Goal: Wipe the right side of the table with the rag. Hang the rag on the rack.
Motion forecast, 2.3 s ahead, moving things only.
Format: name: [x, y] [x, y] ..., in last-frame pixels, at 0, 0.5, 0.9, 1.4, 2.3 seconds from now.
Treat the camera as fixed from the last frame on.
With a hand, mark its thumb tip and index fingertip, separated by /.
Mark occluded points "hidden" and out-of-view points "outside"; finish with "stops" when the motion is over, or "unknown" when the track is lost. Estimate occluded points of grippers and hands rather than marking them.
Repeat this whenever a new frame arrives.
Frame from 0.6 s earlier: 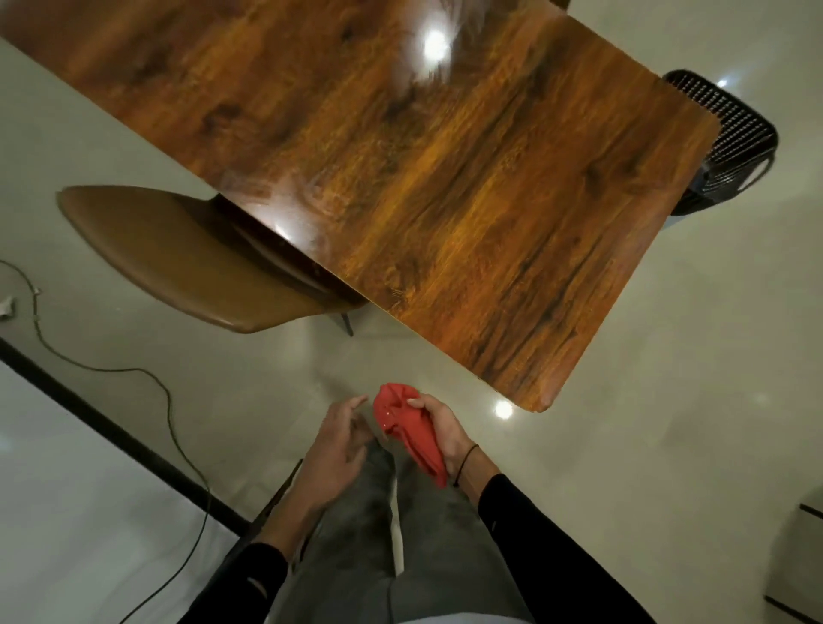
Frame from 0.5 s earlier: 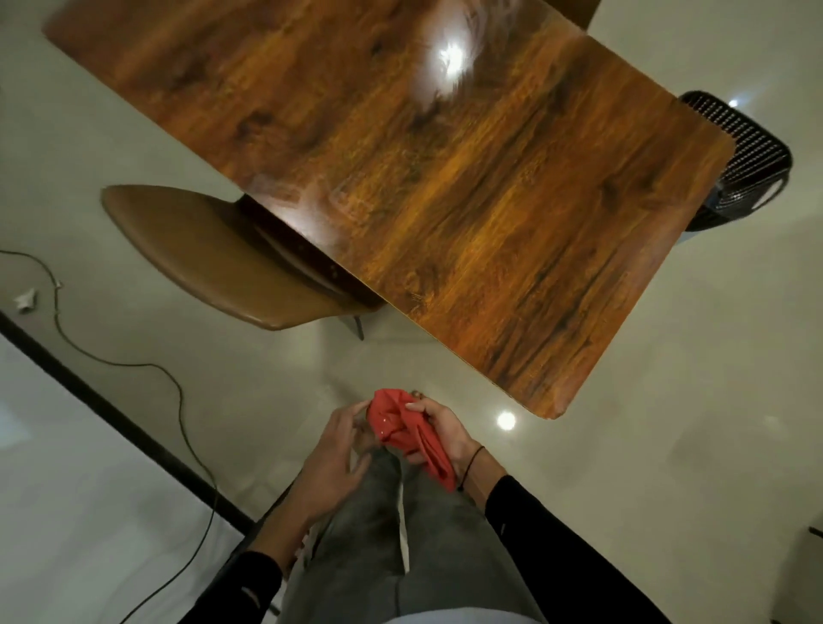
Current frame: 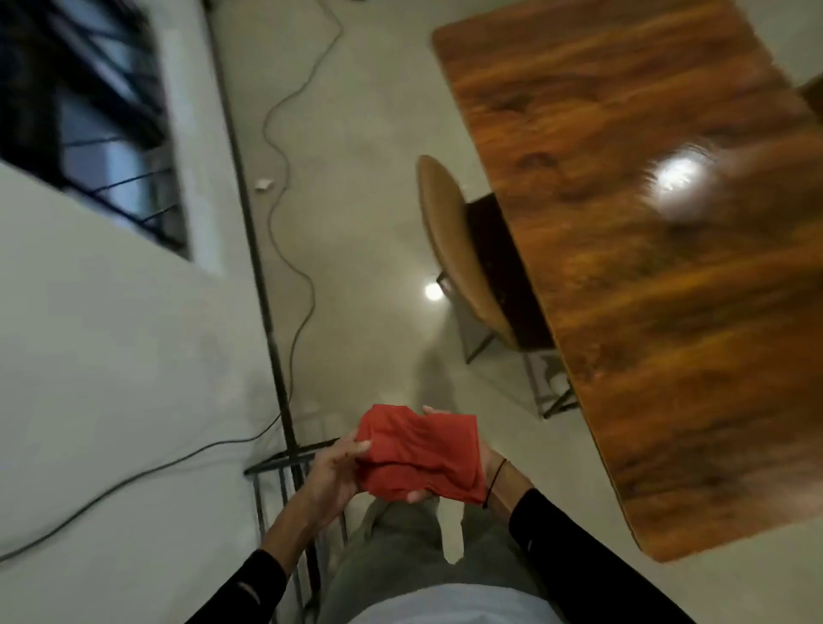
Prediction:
red rag: [418, 454] [366, 532] [351, 598] [304, 578] [314, 565]
left hand: [384, 450]/[389, 423] [313, 558]/[321, 541] outside/[304, 623] [266, 590]/[272, 584] [288, 582]/[287, 569]
right hand: [426, 424]/[408, 443] [373, 480]/[368, 505] [381, 566]/[373, 560] [335, 575]/[331, 573] [348, 547]/[334, 528]

